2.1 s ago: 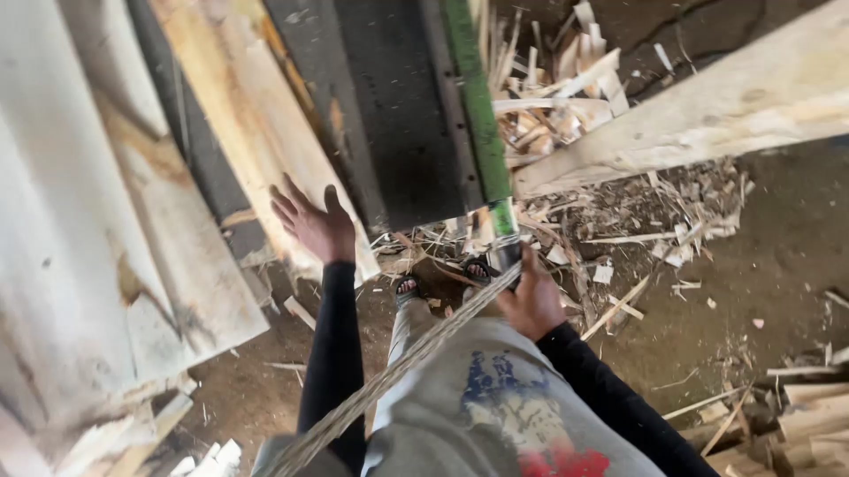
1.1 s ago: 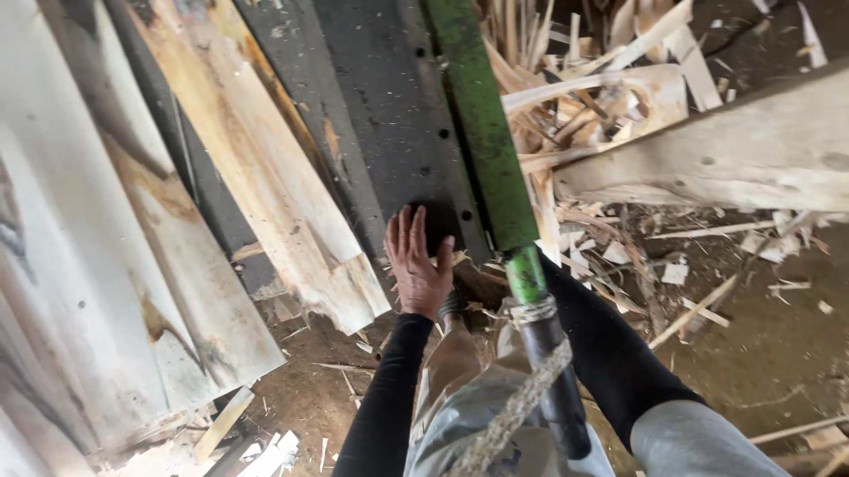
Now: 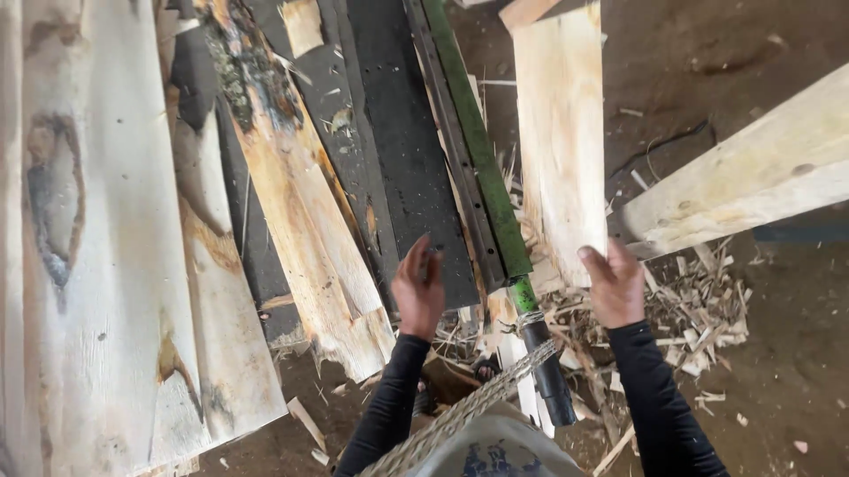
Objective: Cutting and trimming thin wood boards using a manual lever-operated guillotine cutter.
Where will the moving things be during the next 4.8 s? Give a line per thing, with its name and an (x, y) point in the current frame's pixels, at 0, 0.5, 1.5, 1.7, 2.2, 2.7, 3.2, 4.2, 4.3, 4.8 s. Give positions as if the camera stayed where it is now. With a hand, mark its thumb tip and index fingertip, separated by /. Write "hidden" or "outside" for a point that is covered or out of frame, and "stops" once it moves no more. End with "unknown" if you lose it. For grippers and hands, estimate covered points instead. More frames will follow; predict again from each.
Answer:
green guillotine cutter lever: (480, 159) (480, 159) (491, 165) (486, 169) (486, 192) (488, 203) (490, 202) (500, 192) (500, 192) (478, 190)
pale veneer board: (560, 143) (458, 149) (436, 205) (439, 208) (445, 194) (449, 199) (451, 200) (350, 219) (337, 223) (322, 226)
left hand: (433, 256)/(423, 240) (461, 192)/(407, 161) (430, 233)/(407, 210) (434, 238)/(410, 206) (444, 216)/(420, 182) (437, 213)/(423, 179) (438, 215)/(425, 179) (357, 240)/(353, 231) (340, 245)/(333, 234) (380, 253)/(356, 236)
right hand: (583, 251)/(582, 247) (518, 251)/(521, 232) (537, 359)/(546, 311) (525, 353)/(543, 326) (521, 355)/(535, 308) (518, 357)/(534, 313) (521, 351)/(534, 318) (531, 344)/(548, 318) (531, 342)/(546, 317) (510, 341)/(523, 302)

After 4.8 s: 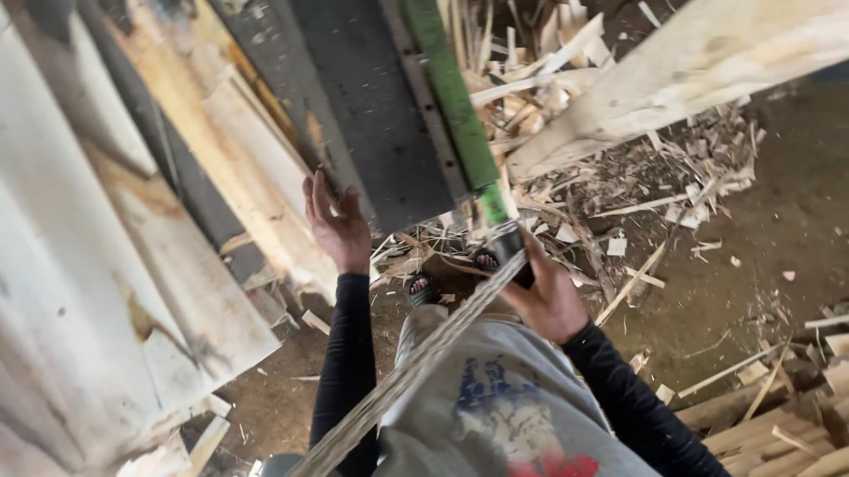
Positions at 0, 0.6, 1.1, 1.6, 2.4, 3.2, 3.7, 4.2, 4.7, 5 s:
green guillotine cutter lever: (451, 95) (420, 61) (420, 61) (420, 61) (420, 61) (420, 61) (420, 61) (420, 61) (454, 73) (469, 69)
forked veneer sheet: hidden hidden hidden hidden outside (163, 425) (193, 333) (167, 371) (261, 218) (324, 152)
left hand: (349, 189)/(317, 174) (358, 187)/(335, 172) (361, 178)/(336, 161) (364, 175)/(336, 158) (386, 185)/(358, 167) (218, 384)/(212, 340) (197, 390)/(193, 379) (165, 405)/(155, 388) (255, 251)/(248, 234) (287, 221)/(292, 211)
right hand: (505, 274)/(517, 226) (472, 225)/(467, 204) (446, 142)/(445, 131) (465, 135)/(459, 133) outside (424, 26)/(415, 59) outside (570, 179)/(563, 150) (570, 293)/(545, 232) (555, 298)/(549, 249)

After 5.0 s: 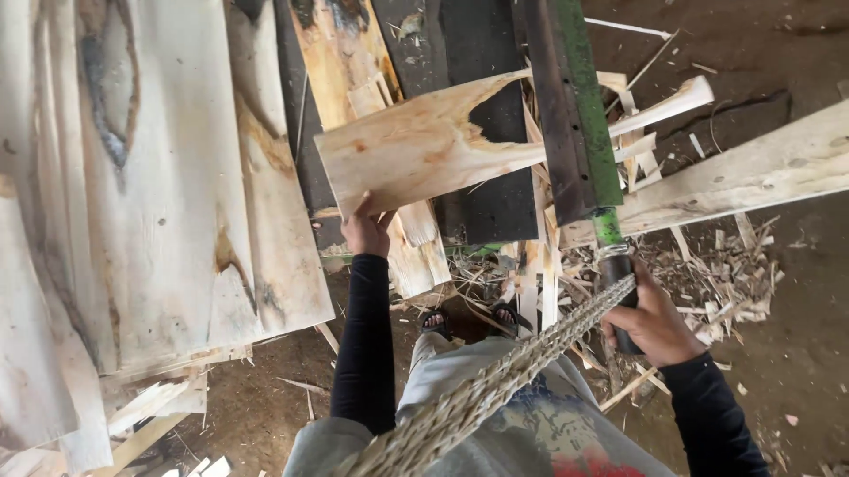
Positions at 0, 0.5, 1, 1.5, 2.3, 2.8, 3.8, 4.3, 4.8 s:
green guillotine cutter lever: (590, 106) (576, 123) (571, 125) (596, 110) (592, 110) (587, 112) (575, 129) (546, 138) (558, 117)
forked veneer sheet: (418, 148) (458, 135) (455, 134) (446, 136) (444, 122) (464, 129) (477, 128) (461, 128) (441, 128)
left hand: (365, 194)/(368, 189) (412, 163)/(409, 167) (407, 166)/(406, 170) (398, 188)/(376, 196) (412, 167)/(411, 165) (412, 162)/(417, 164) (445, 166)/(434, 146) (428, 167)/(416, 147) (503, 157)/(455, 133)
right hand: (602, 310)/(603, 270) (580, 300)/(592, 274) (586, 279)/(582, 280) (607, 295)/(605, 273) (604, 299)/(610, 272) (598, 298)/(603, 272) (582, 287)/(595, 269) (537, 300)/(555, 280) (557, 301)/(572, 288)

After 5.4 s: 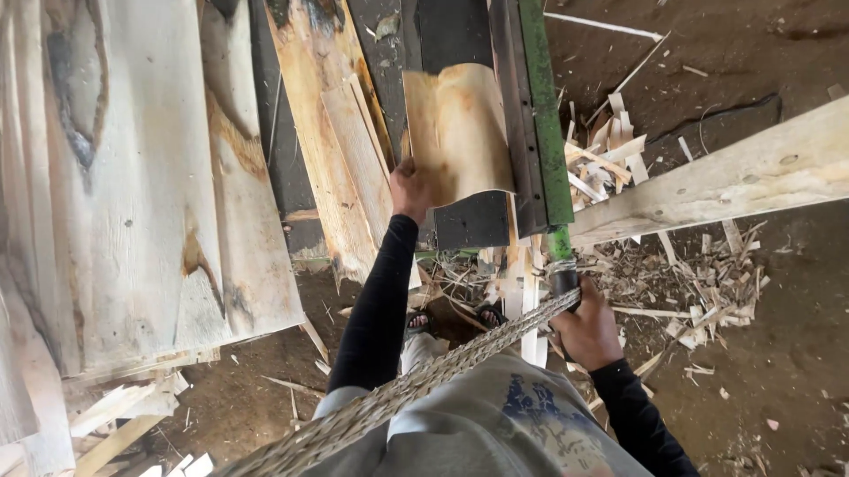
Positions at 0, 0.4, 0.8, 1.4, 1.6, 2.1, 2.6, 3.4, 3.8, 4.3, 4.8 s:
green guillotine cutter lever: (547, 117) (550, 121) (554, 127) (553, 122) (557, 119) (560, 129) (543, 132) (542, 154) (523, 159) (533, 155) (527, 107)
forked veneer sheet: (458, 135) (461, 140) (448, 146) (417, 83) (436, 92) (474, 142) (485, 144) (500, 148) (461, 153) (342, 175) (342, 175)
left hand: (427, 164)/(430, 164) (425, 179)/(418, 160) (500, 201)/(461, 161) (420, 156)/(412, 121) (381, 159)/(371, 125) (444, 191)/(431, 155) (473, 195)/(460, 156) (481, 187)/(467, 147) (460, 190)/(438, 153) (364, 223)/(321, 194) (387, 302)/(373, 286)
right hand: (553, 308)/(562, 289) (562, 311)/(568, 284) (553, 303)/(567, 284) (561, 303)/(566, 286) (561, 304)/(568, 284) (559, 310)/(570, 287) (543, 300)/(562, 271) (547, 305)/(563, 288) (527, 311)/(543, 288) (517, 309)/(537, 287) (493, 279)/(493, 267)

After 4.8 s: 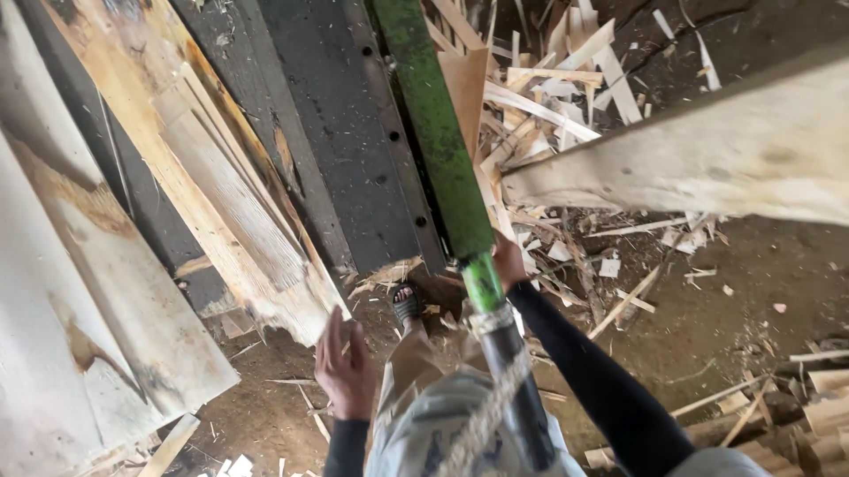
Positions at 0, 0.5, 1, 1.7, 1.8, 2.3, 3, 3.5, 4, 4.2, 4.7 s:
green guillotine cutter lever: (434, 133) (434, 133) (434, 133) (434, 133) (434, 133) (457, 114) (443, 145) (448, 155) (460, 153) (459, 157) (414, 187)
notched veneer piece: (464, 106) (506, 76) (556, 41) (281, 191) (309, 185) (395, 131) (399, 110) (397, 132) (402, 134) (406, 134) (315, 136)
left hand: (355, 326)/(335, 310) (378, 356)/(367, 338) (380, 307)/(369, 288) (383, 203)/(379, 208) (386, 196)/(384, 193) (427, 149)/(421, 143) (426, 130)/(417, 124) (424, 138)/(419, 130) (426, 136)/(419, 128) (429, 137)/(419, 128) (375, 177)/(365, 189)
right hand: (487, 245)/(485, 230) (467, 211)/(469, 201) (564, 173)/(570, 168) (570, 281)/(602, 220) (574, 348)/(566, 293) (522, 325)/(532, 277) (508, 319)/(522, 274) (500, 308)/(512, 268) (512, 301)/(527, 269) (503, 299)/(515, 265) (494, 368)/(497, 282)

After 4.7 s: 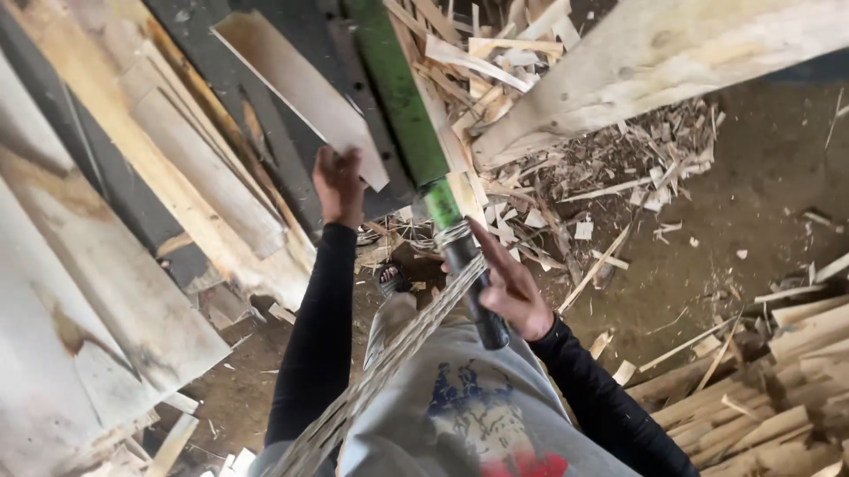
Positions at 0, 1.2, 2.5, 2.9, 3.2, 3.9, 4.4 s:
notched veneer piece: (302, 95) (308, 174) (239, 149) (266, 188) (259, 182) (274, 185) (227, 226)
narrow veneer strip: hidden hidden (421, 173) (341, 182) (299, 179) (291, 177) (344, 186)
left hand: (357, 148)/(348, 160) (355, 230)/(354, 239) (296, 188)/(281, 187) (289, 209)/(294, 200) (302, 221)/(310, 219) (314, 224)/(299, 205) (359, 216)/(361, 192)
right hand: (485, 285)/(479, 215) (480, 233)/(485, 239) (468, 256)/(469, 240) (367, 201)/(365, 193) (338, 218)/(331, 190) (339, 232)/(331, 207) (396, 245)/(372, 244)

